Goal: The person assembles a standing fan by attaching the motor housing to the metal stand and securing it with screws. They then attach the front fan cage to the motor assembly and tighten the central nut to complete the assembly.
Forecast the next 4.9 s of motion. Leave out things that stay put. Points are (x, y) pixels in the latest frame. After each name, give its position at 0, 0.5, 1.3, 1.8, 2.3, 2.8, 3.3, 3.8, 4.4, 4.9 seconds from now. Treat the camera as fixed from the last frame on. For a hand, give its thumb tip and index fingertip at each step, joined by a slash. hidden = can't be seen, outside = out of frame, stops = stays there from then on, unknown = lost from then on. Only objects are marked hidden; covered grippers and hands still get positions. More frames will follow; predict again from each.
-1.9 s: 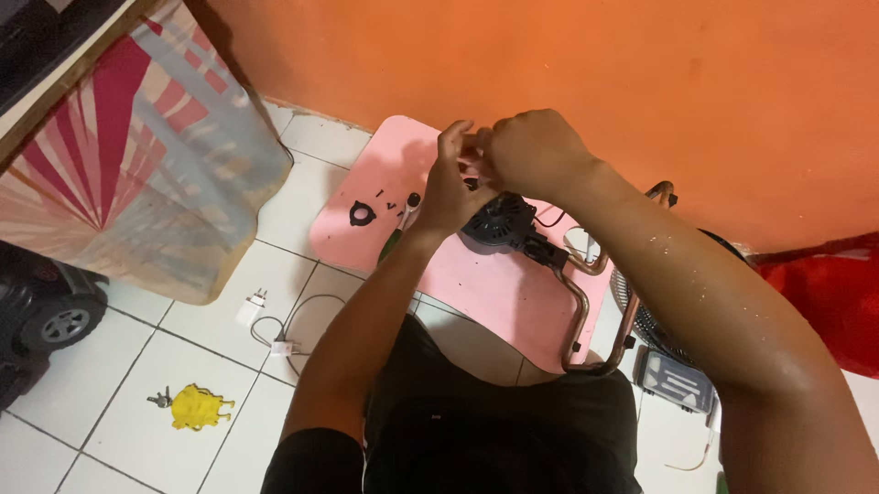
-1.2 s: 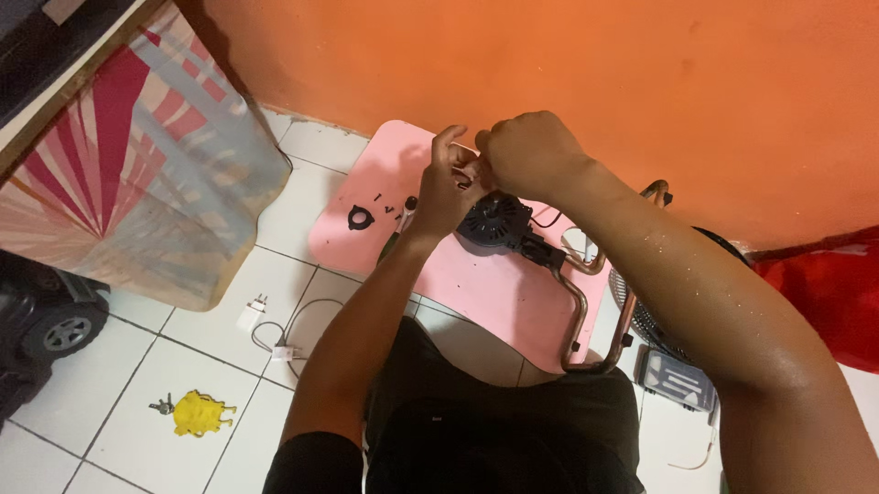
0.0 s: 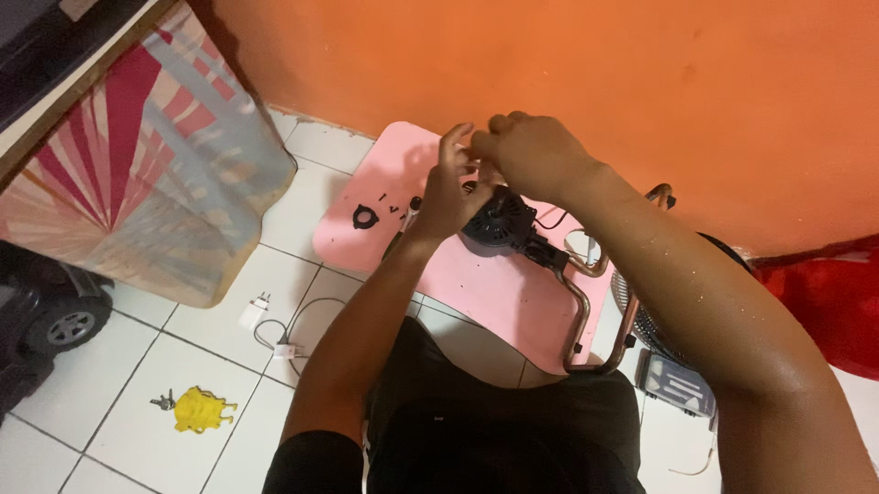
left hand: (494, 183)/(466, 126) (495, 178)/(469, 125) (498, 183)/(465, 127) (493, 179)/(471, 129) (498, 186)/(473, 131) (477, 228)/(484, 184) (474, 233)/(479, 202) stops
right hand: (495, 183)/(480, 157) (487, 177)/(483, 155) (488, 179)/(489, 158) (484, 175)/(486, 157) (493, 181)/(499, 161) (485, 191)/(476, 173) (488, 193)/(497, 183) (492, 192)/(504, 185) (500, 187)/(506, 181) (483, 190)/(486, 168)

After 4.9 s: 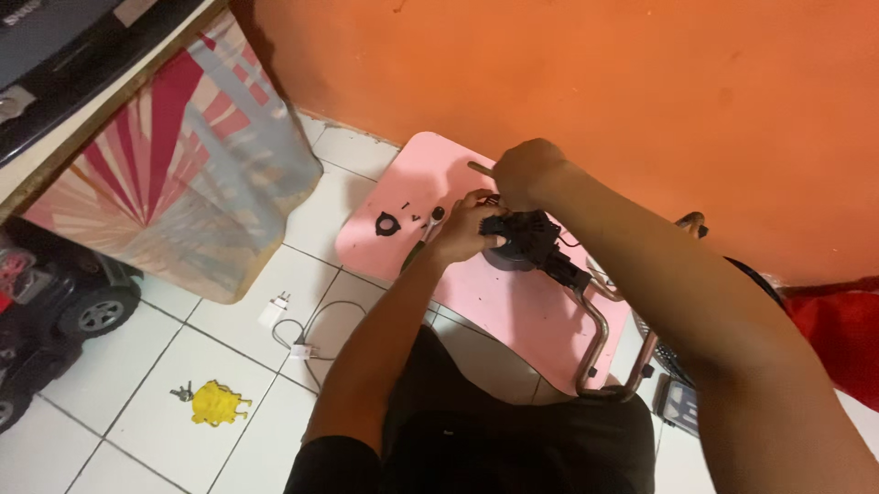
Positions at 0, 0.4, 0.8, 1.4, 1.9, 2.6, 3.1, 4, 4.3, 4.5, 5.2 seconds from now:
dark-handled screwdriver: hidden (521, 179) (539, 176) (582, 177) (615, 200) (607, 207) (599, 210) (591, 210) (590, 210) (590, 210) (573, 211)
small black screw: (416, 217) (429, 208) (442, 198) (461, 184) hidden hidden hidden hidden hidden hidden hidden
left hand: (503, 246)/(507, 214) (413, 209)/(415, 203) (411, 225)/(405, 224) (458, 193)/(453, 184) (527, 255)/(535, 247) (528, 260)/(528, 254) (529, 260)/(530, 244) (525, 264)/(527, 239) (528, 251)/(530, 231) (523, 250)/(530, 232) (528, 256)/(531, 235)
right hand: (512, 208)/(515, 186) (525, 181)/(542, 172) (530, 180)/(548, 172) (566, 180)/(589, 169) (597, 201)/(624, 187) (586, 212)/(610, 201) (581, 215)/(600, 204) (574, 214)/(593, 204) (572, 216)/(591, 203) (573, 214)/(591, 202) (562, 222)/(574, 205)

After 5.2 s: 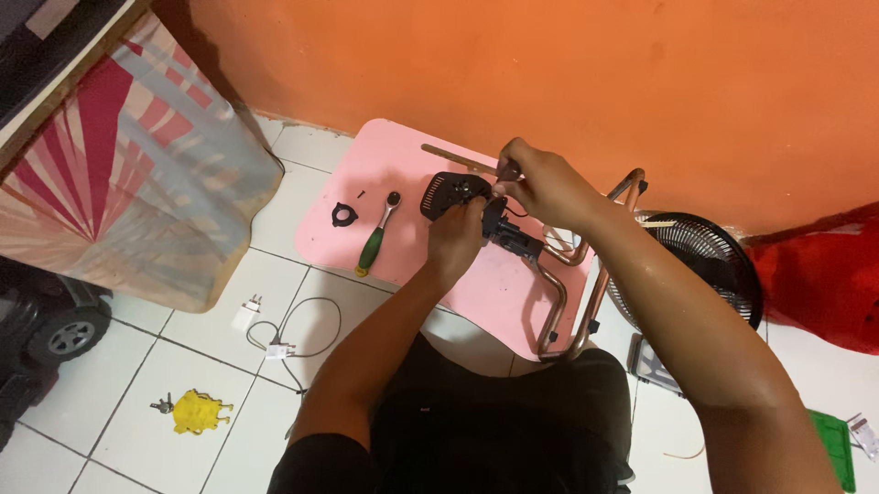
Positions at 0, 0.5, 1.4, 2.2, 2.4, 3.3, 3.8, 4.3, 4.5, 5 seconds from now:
dark-handled screwdriver: (507, 174) (497, 173) (487, 174) hidden hidden hidden hidden (487, 164) stops
left hand: (480, 227)/(480, 206) (468, 218)/(459, 190) (482, 213)/(478, 187) (478, 214)/(483, 206) (476, 213)/(486, 193) (465, 256)/(478, 191) (471, 244)/(478, 186) (508, 195)/(492, 157) (513, 187)/(497, 154) (508, 189)/(494, 122)
right hand: (498, 187)/(507, 169) (486, 190)/(496, 168) (477, 190)/(492, 168) (490, 188)/(492, 164) (486, 192)/(492, 172) (491, 201)/(492, 184) (483, 194)/(479, 166) (496, 179)/(504, 152) (504, 184)/(498, 153) (497, 185)/(485, 162)

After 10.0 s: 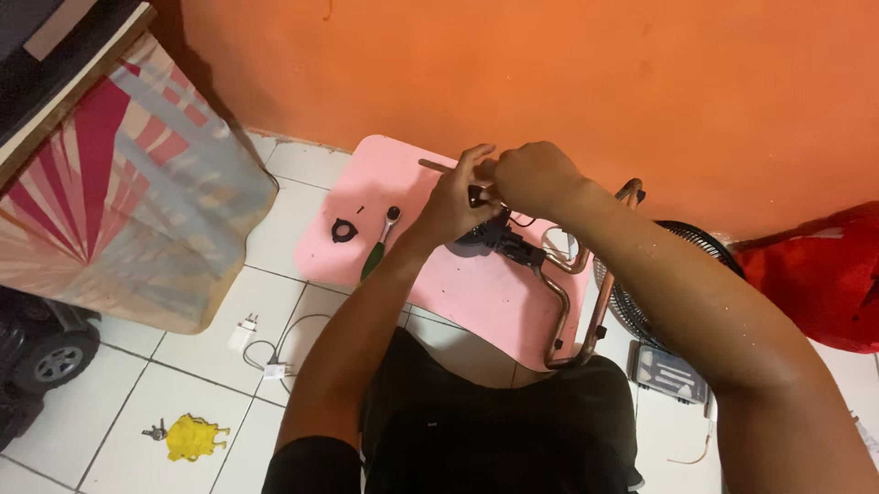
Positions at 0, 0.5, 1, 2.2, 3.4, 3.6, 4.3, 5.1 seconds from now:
dark-handled screwdriver: (486, 180) hidden hidden hidden (449, 160) (450, 162) (477, 143) (519, 135)
green-handled ratchet wrench: (379, 246) (379, 246) (379, 246) (379, 246) (373, 244) (381, 239) (403, 236) (403, 236)
left hand: (505, 207)/(495, 144) (486, 223)/(486, 169) (497, 212)/(499, 197) (481, 238)/(479, 202) (399, 248)/(388, 242) (410, 246)/(396, 242) (385, 236)/(387, 235) (477, 194)/(475, 191)
right hand: (505, 201)/(490, 177) (499, 201)/(501, 194) (495, 209)/(491, 188) (497, 207)/(502, 201) (451, 161)/(470, 162) (447, 162)/(469, 165) (473, 149)/(488, 138) (510, 124)/(524, 122)

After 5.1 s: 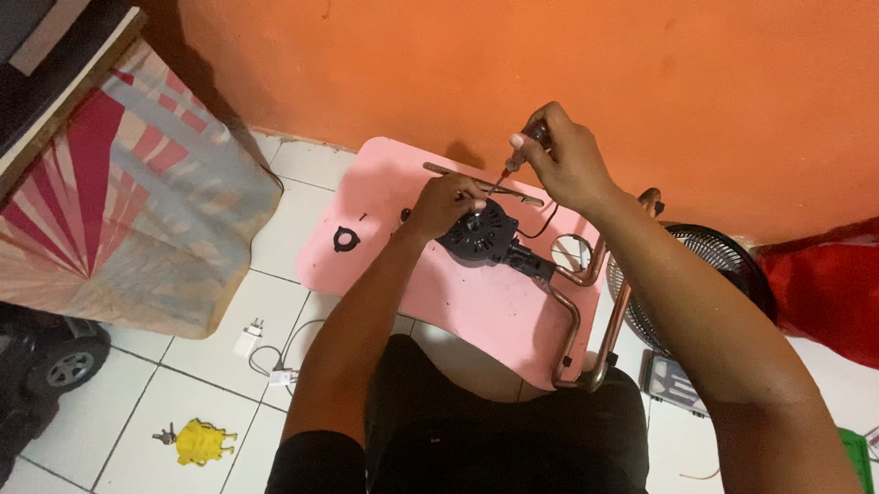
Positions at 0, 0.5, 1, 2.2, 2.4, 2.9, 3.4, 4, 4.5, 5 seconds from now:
dark-handled screwdriver: (525, 148) (522, 156) (505, 161) hidden hidden hidden (474, 174) (475, 170) (475, 167) (479, 163)
left hand: (482, 204)/(479, 200) (477, 213)/(479, 208) (473, 210)/(478, 201) (475, 212)/(486, 196) (477, 209)/(483, 198) (473, 202)/(483, 186) (494, 193)/(490, 167) (488, 186)/(478, 126) (496, 190)/(477, 127) (495, 186)/(481, 129)
right hand: (515, 137)/(531, 133) (512, 147)/(525, 141) (493, 162)/(507, 153) (481, 192)/(482, 157) (476, 191)/(487, 164) (478, 194)/(486, 156) (471, 188)/(480, 154) (477, 183)/(478, 145) (484, 184)/(486, 165) (491, 184)/(484, 159)

